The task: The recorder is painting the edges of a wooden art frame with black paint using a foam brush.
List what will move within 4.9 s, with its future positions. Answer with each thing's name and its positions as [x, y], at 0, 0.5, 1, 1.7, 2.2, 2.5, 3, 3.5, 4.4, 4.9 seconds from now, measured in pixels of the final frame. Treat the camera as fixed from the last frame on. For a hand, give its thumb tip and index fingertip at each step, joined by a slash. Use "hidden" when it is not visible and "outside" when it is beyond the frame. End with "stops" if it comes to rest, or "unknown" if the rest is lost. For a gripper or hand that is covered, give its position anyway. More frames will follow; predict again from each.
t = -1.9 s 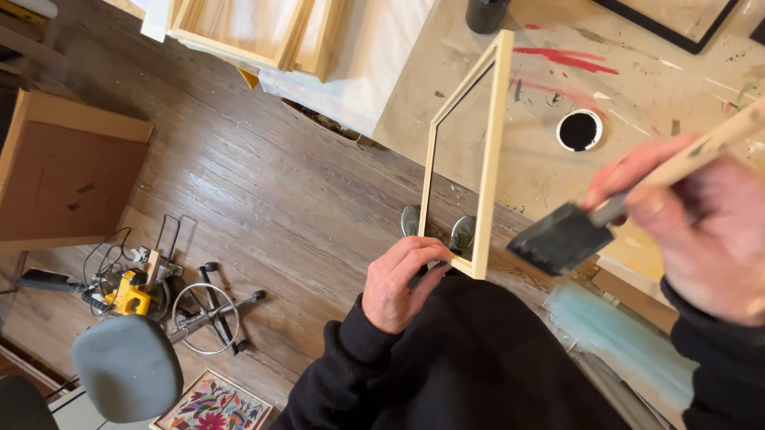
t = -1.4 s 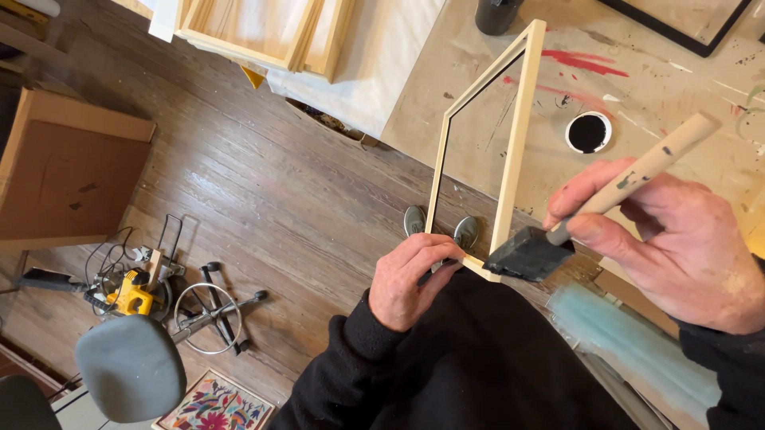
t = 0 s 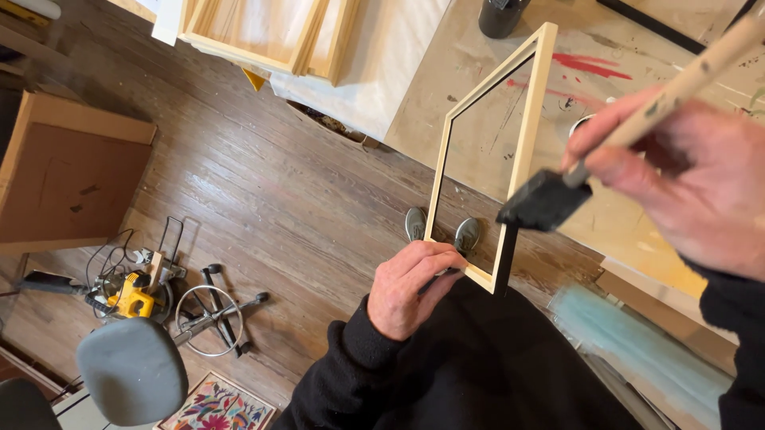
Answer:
rectangular wooden art frame: [488, 164] [487, 175] [485, 182] [485, 172] [497, 178] [498, 184] [495, 186] [494, 189] [493, 182] [487, 155]
black foam brush with wooden handle: [616, 143] [624, 43] [662, 29] [635, 215] [654, 114] [667, 25] [670, 14] outside [640, 148] [571, 342]
left hand: [458, 277]/[458, 260] [456, 284]/[459, 269] [450, 287]/[453, 270] [453, 281]/[455, 266] [458, 288]/[461, 273] [456, 290]/[460, 276] [456, 291]/[461, 276] [456, 292]/[461, 278] [458, 289]/[462, 276] [463, 276]/[463, 257]
right hand: [592, 168]/[579, 150] [653, 20]/[633, 21] outside/[690, 35] [641, 219]/[632, 202] [674, 101]/[654, 99] outside/[696, 15] outside/[700, 16] outside [599, 151]/[625, 125] [559, 354]/[577, 352]

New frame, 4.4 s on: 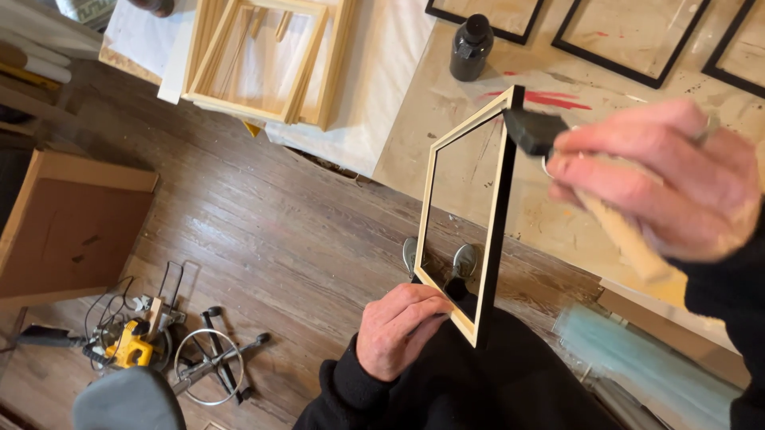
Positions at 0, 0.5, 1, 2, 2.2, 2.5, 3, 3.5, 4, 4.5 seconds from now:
rectangular wooden art frame: [466, 215] [457, 191] [427, 204] [407, 201] [404, 201] [404, 204] [410, 193] [423, 207] [427, 217] [426, 223]
black foam brush with wooden handle: [574, 183] [534, 361] [515, 295] [488, 205] [485, 207] [485, 209] [489, 197] [553, 192] [563, 196] [517, 205]
left hand: [442, 317]/[443, 304] [445, 305]/[443, 287] [430, 277]/[426, 258] [408, 196]/[403, 179] [405, 196]/[400, 177] [404, 195]/[400, 176] [428, 223]/[411, 187] [428, 225]/[413, 185] [426, 229]/[421, 192] [402, 215]/[426, 198]
right hand: [544, 186]/[556, 165] [527, 373]/[537, 369] unknown

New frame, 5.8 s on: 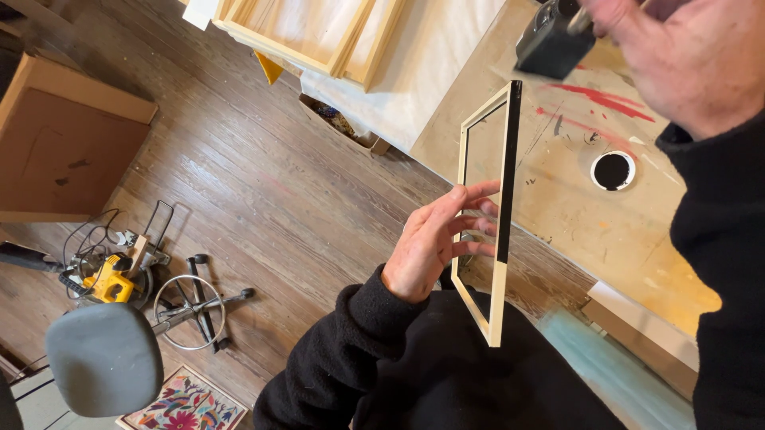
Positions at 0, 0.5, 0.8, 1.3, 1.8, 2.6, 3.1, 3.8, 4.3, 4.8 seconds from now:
black foam brush with wooden handle: [577, 24] [577, 47] [580, 48] [581, 50] [586, 34] [577, 205] [591, 111] [551, 241] [565, 369] [605, 345]
left hand: [457, 191]/[497, 186] [456, 191]/[499, 189] [454, 190]/[499, 191] [451, 195]/[498, 196] [452, 196]/[501, 198] [454, 186]/[502, 184] [454, 189]/[504, 186] [445, 185]/[491, 176] stops
right hand: [618, 22]/[609, 25] [604, 8]/[596, 33] [605, 4]/[600, 32] outside/[619, 38] [602, 3]/[608, 30] [553, 217]/[566, 188] [573, 129]/[588, 103] [542, 261]/[543, 231] [556, 379]/[564, 352] [581, 350]/[591, 322]

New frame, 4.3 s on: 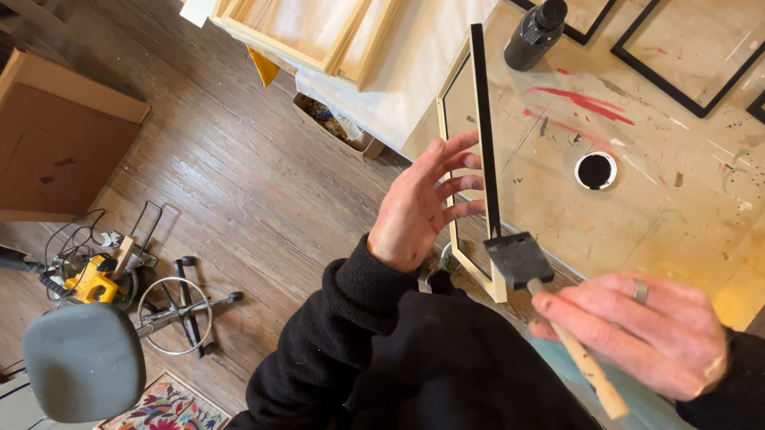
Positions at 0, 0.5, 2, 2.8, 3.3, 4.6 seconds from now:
rectangular wooden art frame: [472, 165] [471, 165] [469, 163] [466, 160] [459, 156] [458, 163]
black foam brush with wooden handle: [550, 313] [587, 287] [591, 272] [557, 333] [553, 352] [580, 325]
left hand: [435, 143]/[481, 136] [434, 144]/[477, 134] [433, 142]/[478, 135] [424, 139]/[471, 130] [417, 136]/[466, 125] [419, 140]/[465, 126]
right hand: [541, 326]/[548, 294] [566, 297]/[574, 262] [577, 278]/[589, 242] [577, 371]/[553, 313] [575, 389]/[559, 346] [606, 366]/[567, 312]

